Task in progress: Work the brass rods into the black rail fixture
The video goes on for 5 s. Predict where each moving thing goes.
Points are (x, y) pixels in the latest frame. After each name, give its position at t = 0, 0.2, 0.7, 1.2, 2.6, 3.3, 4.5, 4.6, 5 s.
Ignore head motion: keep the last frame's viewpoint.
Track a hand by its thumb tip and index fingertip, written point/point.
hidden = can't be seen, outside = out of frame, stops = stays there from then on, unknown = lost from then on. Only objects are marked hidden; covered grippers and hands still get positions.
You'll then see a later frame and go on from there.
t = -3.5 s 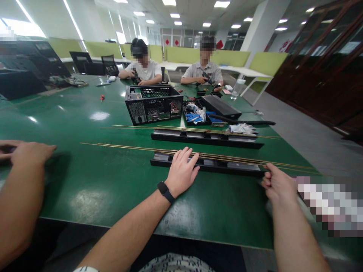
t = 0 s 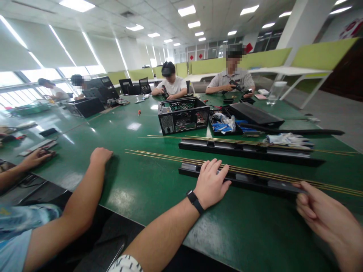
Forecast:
thin brass rods: (233, 168) (232, 167) (231, 168) (231, 168) (230, 169) (227, 169) (219, 168) (219, 167) (223, 166)

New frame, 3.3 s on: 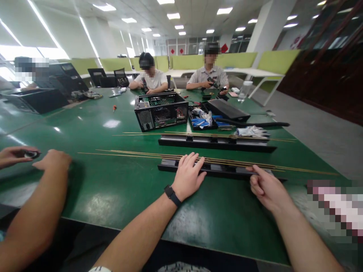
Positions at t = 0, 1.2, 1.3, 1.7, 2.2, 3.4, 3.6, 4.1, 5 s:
left hand: (205, 172)/(206, 159) (203, 171)/(205, 159) (202, 170)/(206, 159) (207, 168)/(211, 158) (216, 165)/(220, 156) (213, 167)/(217, 155) (213, 167)/(217, 155) (212, 166)/(216, 156) (210, 164)/(210, 157)
right hand: (252, 165)/(249, 168) (240, 170)/(242, 173) (238, 172)/(241, 173) (243, 171)/(247, 173) (251, 167)/(255, 170) (257, 157)/(251, 163) (256, 157)/(250, 163) (257, 157)/(251, 164) (250, 158)/(244, 166)

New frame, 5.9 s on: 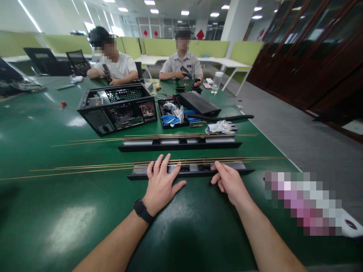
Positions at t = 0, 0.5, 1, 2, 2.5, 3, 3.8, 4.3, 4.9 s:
left hand: (184, 181)/(181, 166) (182, 179)/(180, 168) (177, 175)/(177, 169) (180, 181)/(180, 169) stops

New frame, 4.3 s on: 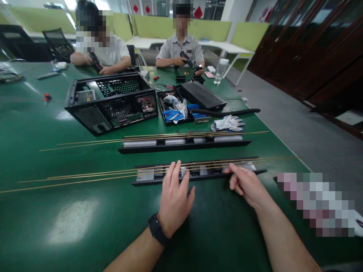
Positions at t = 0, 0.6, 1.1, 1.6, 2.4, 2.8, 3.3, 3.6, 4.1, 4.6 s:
thin brass rods: (180, 167) (180, 167) (183, 167) (183, 167) (185, 166) (189, 166) (188, 166) (190, 166) stops
right hand: (230, 164)/(225, 171) (231, 164)/(225, 171) (232, 164)/(227, 169) (233, 164)/(227, 167) (238, 163)/(234, 167) (248, 161)/(245, 166) (239, 163)/(235, 166) (246, 161)/(245, 165) (243, 162)/(241, 166) (243, 162)/(241, 165)

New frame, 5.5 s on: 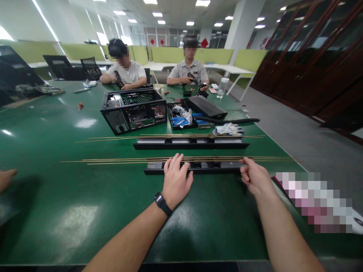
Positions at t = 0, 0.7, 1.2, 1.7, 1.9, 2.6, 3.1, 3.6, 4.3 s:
thin brass rods: (195, 159) (196, 159) (197, 159) (199, 159) (199, 159) (201, 159) stops

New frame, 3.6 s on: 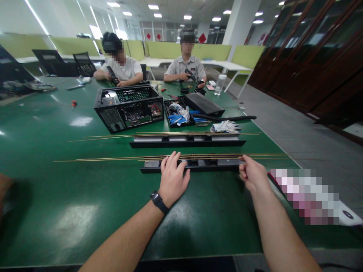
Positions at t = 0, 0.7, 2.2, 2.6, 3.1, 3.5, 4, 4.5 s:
right hand: (242, 154)/(241, 158) (243, 154)/(241, 158) (251, 156)/(251, 158) (253, 156)/(254, 158) (242, 156)/(241, 158) (236, 155)/(234, 158) (232, 155)/(230, 160) (230, 155)/(227, 160)

